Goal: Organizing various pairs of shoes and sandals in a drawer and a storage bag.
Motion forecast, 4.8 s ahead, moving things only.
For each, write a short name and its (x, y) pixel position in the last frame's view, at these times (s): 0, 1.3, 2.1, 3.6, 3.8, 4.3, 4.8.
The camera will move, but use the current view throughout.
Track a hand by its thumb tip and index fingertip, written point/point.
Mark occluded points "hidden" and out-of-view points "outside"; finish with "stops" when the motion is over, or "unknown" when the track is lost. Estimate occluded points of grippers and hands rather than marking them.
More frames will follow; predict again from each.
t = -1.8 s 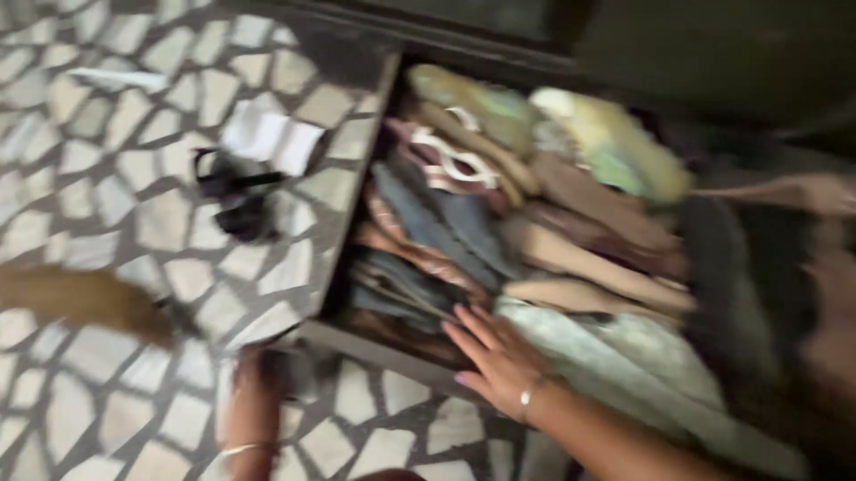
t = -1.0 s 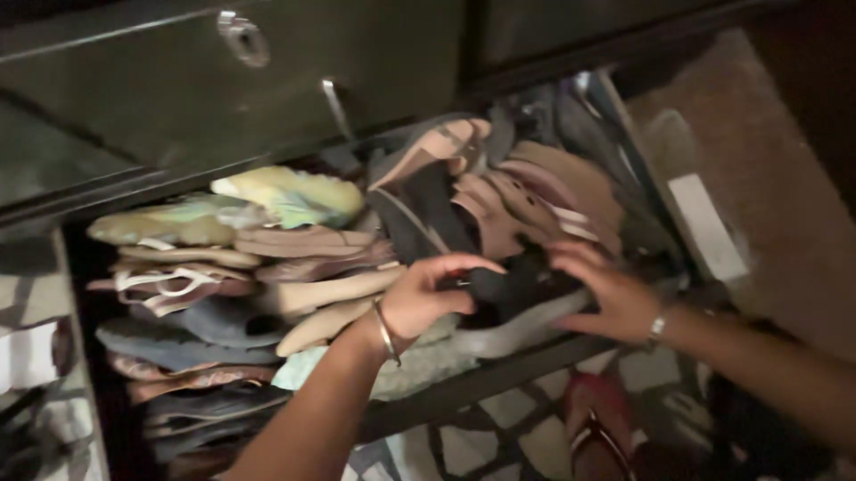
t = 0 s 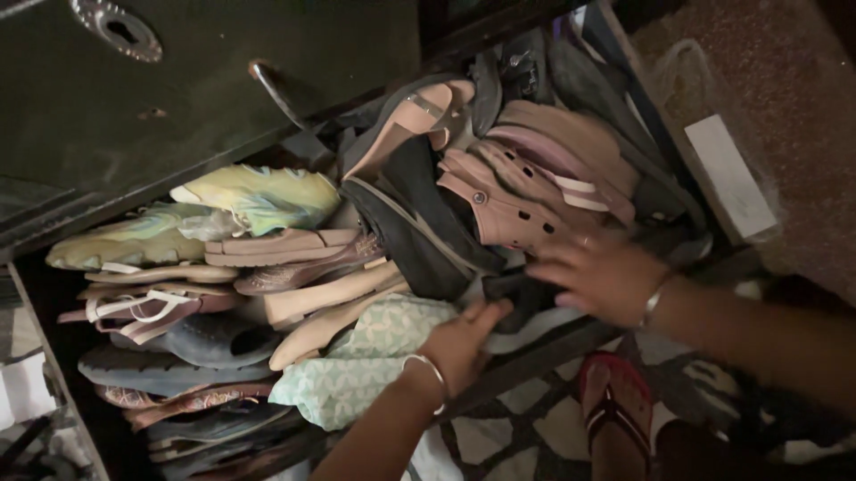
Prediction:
black sandal with grey sole: (530, 310) (543, 280) (516, 292) hidden hidden hidden (546, 310)
black sandal with grey sole: outside outside outside outside outside (330, 379) (821, 231)
left hand: (479, 351)/(503, 300) (485, 337)/(531, 303) (421, 308)/(437, 278) outside outside (311, 446)/(294, 402) (590, 245)/(594, 212)
right hand: (561, 294)/(541, 266) (513, 258)/(523, 247) (565, 287)/(555, 274) (320, 399)/(273, 369) (321, 405)/(272, 373) (458, 396)/(365, 345) (825, 289)/(810, 206)

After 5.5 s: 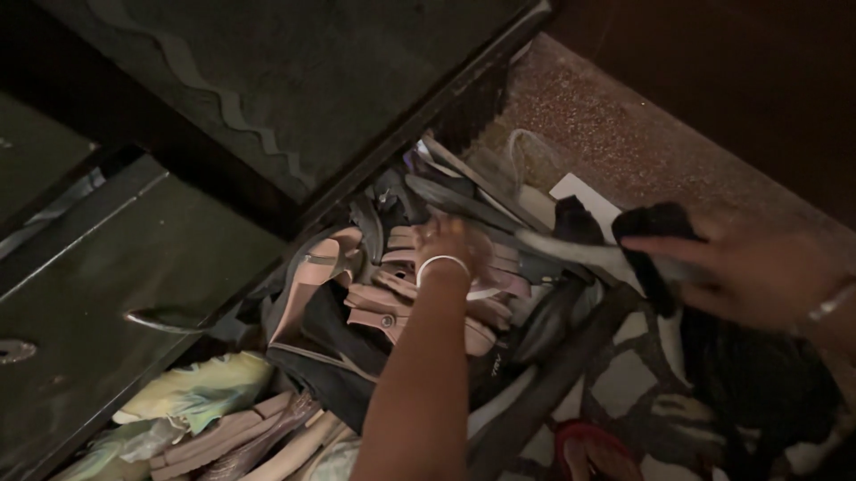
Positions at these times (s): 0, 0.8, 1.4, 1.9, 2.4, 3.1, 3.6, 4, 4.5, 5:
black sandal with grey sole: (618, 251) (423, 182) (485, 168) (466, 220) (450, 196) (454, 206) (473, 225) (446, 210) (437, 223) (437, 223)
left hand: (475, 251)/(455, 215) (495, 278)/(455, 236) (484, 267)/(463, 216) (501, 284)/(495, 241) (514, 270)/(488, 237) (499, 296)/(502, 253) (531, 291)/(498, 241) (447, 321)/(432, 281) (410, 404)/(387, 373) (436, 464)/(420, 439)
right hand: (695, 299)/(638, 247) (472, 216)/(445, 192) (526, 203)/(531, 149) (504, 230)/(488, 197) (480, 200)/(461, 176) (478, 221)/(457, 175) (501, 231)/(509, 215) (482, 222)/(469, 199) (519, 285)/(514, 278) (592, 409)/(585, 411)

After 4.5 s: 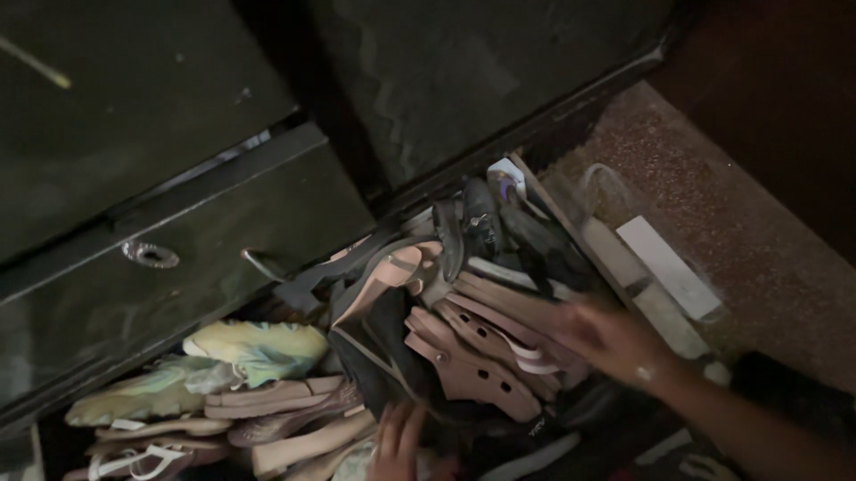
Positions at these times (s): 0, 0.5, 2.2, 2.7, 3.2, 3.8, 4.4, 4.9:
dark shoe drawer: (374, 374) (374, 374) (351, 390) (343, 432) (340, 405) hidden hidden hidden
left hand: (436, 438)/(419, 403) outside/(439, 474) unknown
right hand: (565, 350)/(559, 340) (601, 476)/(591, 474) (645, 364)/(636, 363) (633, 453)/outside (595, 343)/(591, 369) (449, 346)/(437, 327) outside unknown

